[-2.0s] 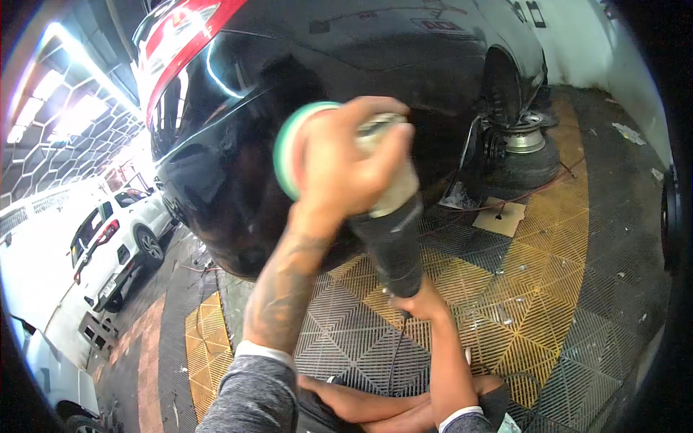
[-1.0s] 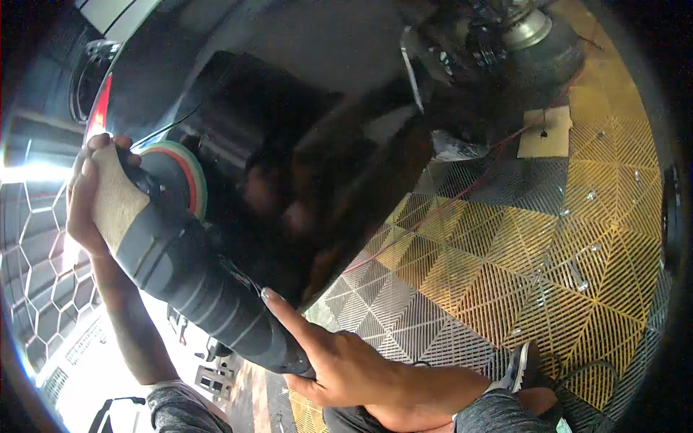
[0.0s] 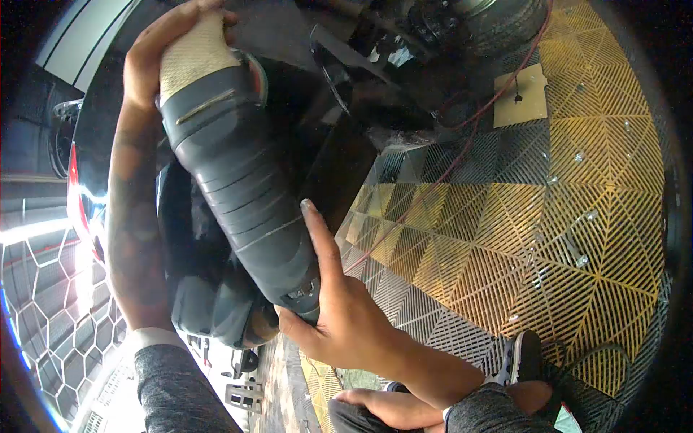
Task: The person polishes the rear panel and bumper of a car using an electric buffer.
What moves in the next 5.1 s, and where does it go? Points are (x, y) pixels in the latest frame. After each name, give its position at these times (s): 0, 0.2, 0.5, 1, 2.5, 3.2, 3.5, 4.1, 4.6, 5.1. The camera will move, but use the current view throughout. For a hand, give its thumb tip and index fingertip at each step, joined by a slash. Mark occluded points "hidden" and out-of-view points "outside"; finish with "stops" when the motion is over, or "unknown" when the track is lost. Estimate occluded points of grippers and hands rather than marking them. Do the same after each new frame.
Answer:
black electric buffer with green pad: (230, 154) (200, 187) (212, 192) (250, 158) (264, 263) (361, 212) (266, 288) (326, 204) (250, 287) (216, 353)
left hand: (175, 18)/(212, 4) (141, 49)/(179, 29) (176, 40)/(217, 28) (223, 7)/(261, 3) (181, 152)/(204, 131) (302, 89)/(320, 81) (165, 208)/(183, 178) (277, 94)/(278, 71) (173, 202)/(189, 169) (150, 338)/(145, 306)
right hand: (285, 307)/(324, 201) (262, 331)/(286, 234) (249, 344)/(284, 259) (263, 319)/(319, 229) (276, 323)/(296, 209) (353, 262)/(385, 146) (281, 335)/(274, 220) (315, 251)/(350, 131) (269, 324)/(263, 225) (246, 383)/(206, 322)

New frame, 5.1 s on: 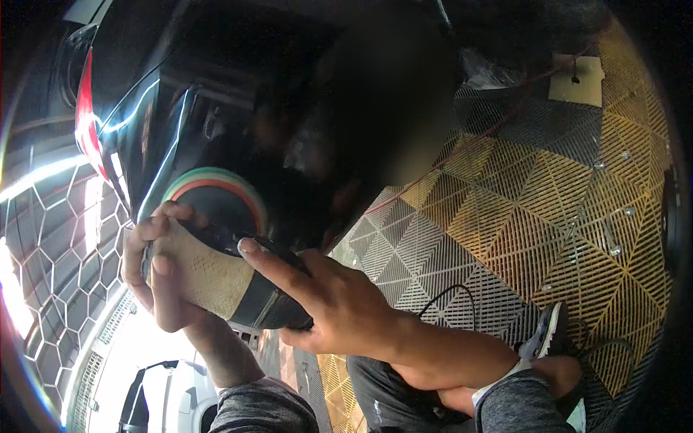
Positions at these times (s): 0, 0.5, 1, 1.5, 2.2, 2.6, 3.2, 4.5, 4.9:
black electric buffer with green pad: (258, 287) (437, 190) (345, 243) (127, 231) outside outside outside (391, 11) (368, 16)
left hand: (162, 265)/(160, 218) (338, 65)/(336, 46) (226, 178)/(224, 140) (53, 168)/(68, 137) unknown
right hand: (285, 327)/(253, 239) (444, 241)/(441, 88) (371, 292)/(334, 148) (277, 351)/(235, 258) (443, 131)/(486, 15) (409, 168)/(472, 42) (383, 177)/(465, 56) (345, 228)/(429, 117) (317, 254)/(403, 129)

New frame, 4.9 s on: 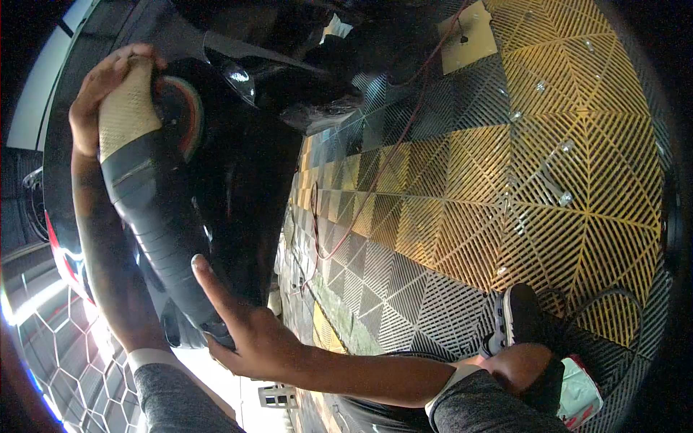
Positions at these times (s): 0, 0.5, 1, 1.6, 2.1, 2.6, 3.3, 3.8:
black electric buffer with green pad: (152, 197) (144, 211) (150, 199) (131, 265) (129, 320) (158, 368) (126, 320) (149, 198)
left hand: (111, 71)/(147, 49) (101, 85)/(132, 64) (107, 74)/(142, 48) (62, 168)/(84, 138) (55, 268)/(65, 238) (91, 353)/(90, 332) (51, 279)/(54, 251) (55, 139)/(64, 111)
right hand: (209, 339)/(202, 258) (211, 345)/(196, 267) (221, 333)/(209, 248) (223, 365)/(191, 299) (237, 391)/(185, 341) (253, 402)/(190, 371) (233, 375)/(160, 321) (250, 287)/(199, 202)

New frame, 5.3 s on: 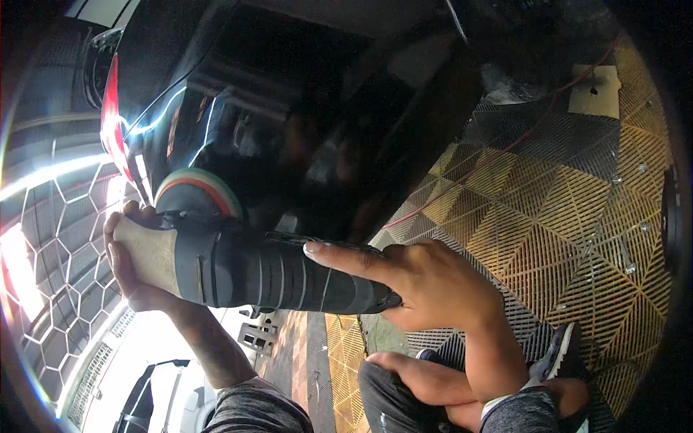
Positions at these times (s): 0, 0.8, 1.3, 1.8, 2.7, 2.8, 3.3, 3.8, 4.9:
black electric buffer with green pad: (236, 265) (436, 27) (268, 192) (254, 278) (433, 113) (394, 143) (287, 274) (331, 314) (316, 324)
right hand: (381, 304)/(317, 241) (486, 189)/(499, 70) (342, 283)/(335, 156) (287, 333)/(235, 274) (405, 169)/(444, 30) (384, 187)/(424, 49) (297, 315)/(266, 226) (357, 343)/(289, 271) (342, 355)/(276, 286)

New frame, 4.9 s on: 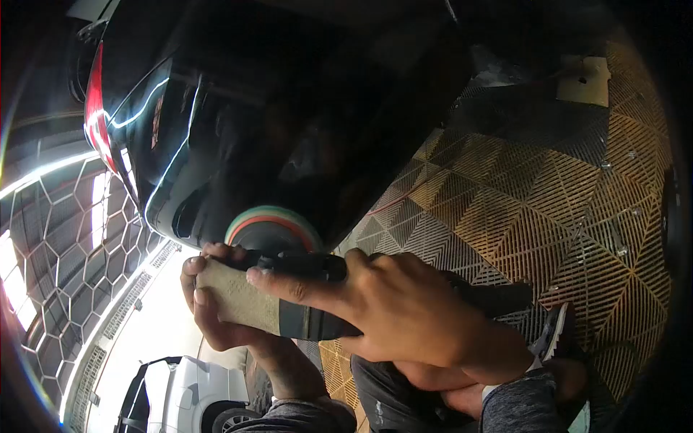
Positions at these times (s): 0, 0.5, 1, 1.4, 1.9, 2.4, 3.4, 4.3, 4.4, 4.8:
black electric buffer with green pad: (309, 306) (446, 148) (419, 125) (260, 262) (206, 203) (390, 50) (335, 71) (175, 268) (170, 272) (151, 205)
left hand: (196, 298)/(199, 252) (334, 15)/(341, 0) outside (143, 205)/(163, 162) (106, 81)/(142, 53) outside outside (77, 217)/(95, 181) (76, 215)/(92, 185) (64, 135)/(85, 103)
right hand: (337, 340)/(265, 266) (439, 210)/(427, 74) (404, 181)/(428, 40) (274, 303)/(260, 190) (272, 333)/(272, 209) (359, 224)/(437, 92) (348, 238)/(412, 91) (264, 351)/(229, 243) (265, 363)/(230, 257) (287, 348)/(257, 224)

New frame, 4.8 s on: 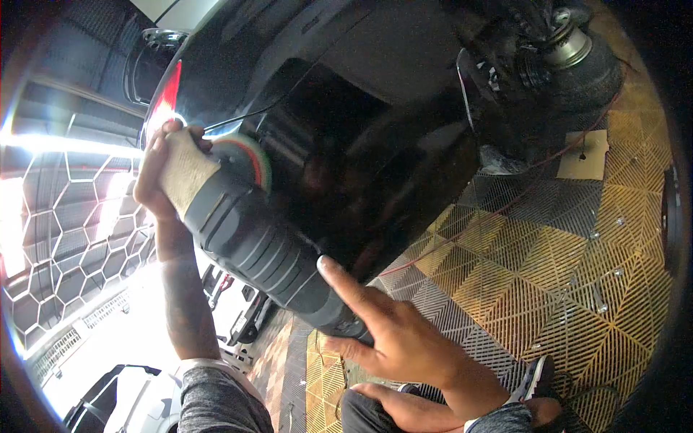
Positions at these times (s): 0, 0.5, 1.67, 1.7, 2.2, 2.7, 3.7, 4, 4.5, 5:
black electric buffer with green pad: (247, 233) (385, 146) (239, 290) (242, 285) (361, 147) (420, 114) (264, 294) (331, 223) (293, 260) (253, 316)
left hand: (156, 142)/(178, 122) (318, 7)/outside (143, 258)/(152, 232) (143, 254)/(152, 227) (268, 30)/(295, 20) outside (160, 257)/(169, 233) (201, 127)/(226, 103) (172, 210)/(189, 177) (164, 296)/(169, 276)
right hand: (327, 349)/(330, 262) (435, 266)/(453, 174) (344, 349)/(309, 291) (347, 348)/(312, 289) (422, 268)/(437, 175) (452, 240)/(475, 150) (354, 351)/(322, 283) (412, 313)/(396, 221) (386, 332)/(360, 255) (337, 371)/(308, 308)

